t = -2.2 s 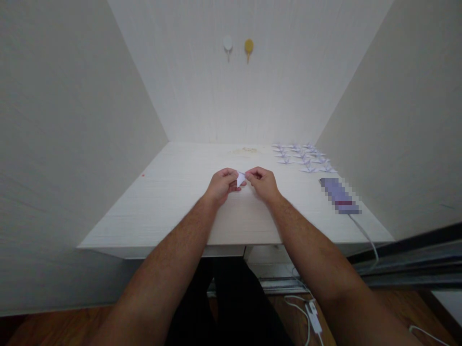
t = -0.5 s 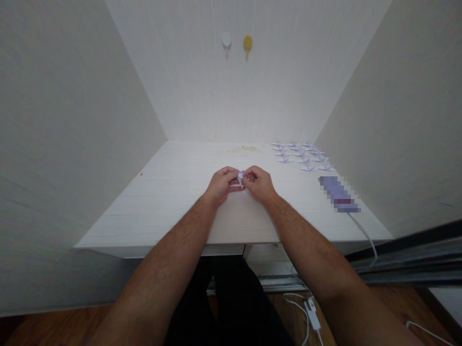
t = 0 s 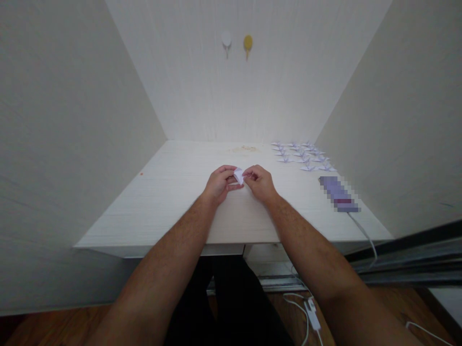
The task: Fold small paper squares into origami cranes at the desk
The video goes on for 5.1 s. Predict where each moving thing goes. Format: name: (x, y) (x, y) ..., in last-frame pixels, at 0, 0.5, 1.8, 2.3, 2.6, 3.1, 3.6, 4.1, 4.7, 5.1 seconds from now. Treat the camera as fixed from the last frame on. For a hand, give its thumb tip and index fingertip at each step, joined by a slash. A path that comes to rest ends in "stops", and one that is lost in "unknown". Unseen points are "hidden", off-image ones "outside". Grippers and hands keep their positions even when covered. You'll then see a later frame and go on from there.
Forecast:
left hand: (237, 173)/(235, 170) (238, 173)/(236, 170) (238, 172)/(239, 171) (245, 178)/(242, 172) (243, 182)/(245, 174) (245, 182)/(246, 176) (245, 177)/(245, 174) (242, 172)/(245, 176) (237, 168)/(239, 171) (242, 175)/(240, 168)

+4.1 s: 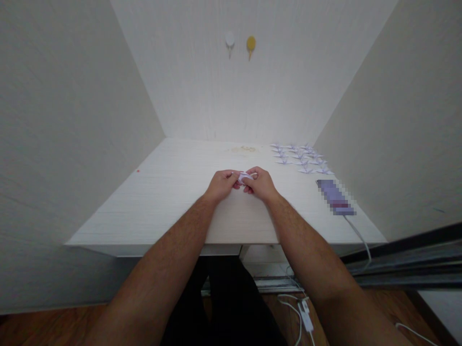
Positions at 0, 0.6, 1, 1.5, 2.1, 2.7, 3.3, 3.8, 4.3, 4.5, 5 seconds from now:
left hand: (242, 172)/(244, 176) (237, 168)/(238, 172) (242, 176)/(240, 168) (240, 179)/(237, 168) (239, 180)/(237, 172) stops
right hand: (242, 179)/(246, 175) (241, 183)/(239, 181) (243, 180)/(242, 178) (245, 179)/(247, 179) (246, 177)/(250, 171) (249, 174)/(247, 171) (250, 172)/(246, 170) (252, 173)/(251, 173) (246, 175)/(249, 170) stops

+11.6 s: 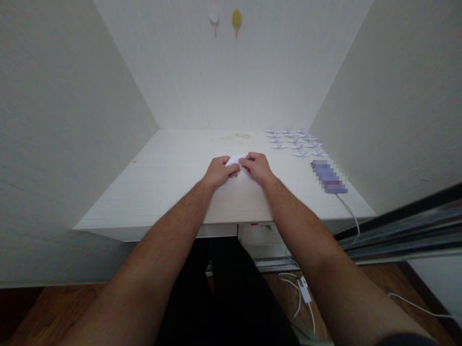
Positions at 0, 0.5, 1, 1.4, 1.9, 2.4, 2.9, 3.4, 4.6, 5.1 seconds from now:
left hand: (239, 167)/(237, 168) (240, 166)/(238, 170) (238, 163)/(236, 166) (237, 162)/(235, 166) (233, 164)/(233, 157) (236, 165)/(235, 164) (235, 163)/(233, 165) (235, 166)/(232, 158) (233, 165)/(231, 162) (232, 163)/(228, 156)
right hand: (239, 161)/(245, 166) (239, 159)/(243, 164) (239, 161)/(242, 163) (240, 161)/(242, 162) (243, 161)/(241, 154) (238, 164)/(242, 166) (237, 163)/(242, 160) (236, 164)/(240, 160) (238, 166)/(237, 163) (238, 163)/(240, 157)

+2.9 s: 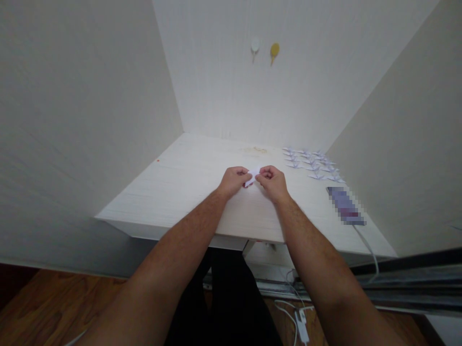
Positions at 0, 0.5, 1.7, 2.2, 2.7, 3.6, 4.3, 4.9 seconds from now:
left hand: (253, 176)/(251, 177) (254, 179)/(251, 171) (252, 177)/(250, 174) (251, 175)/(248, 168) (254, 177)/(251, 173) (253, 174)/(249, 178) stops

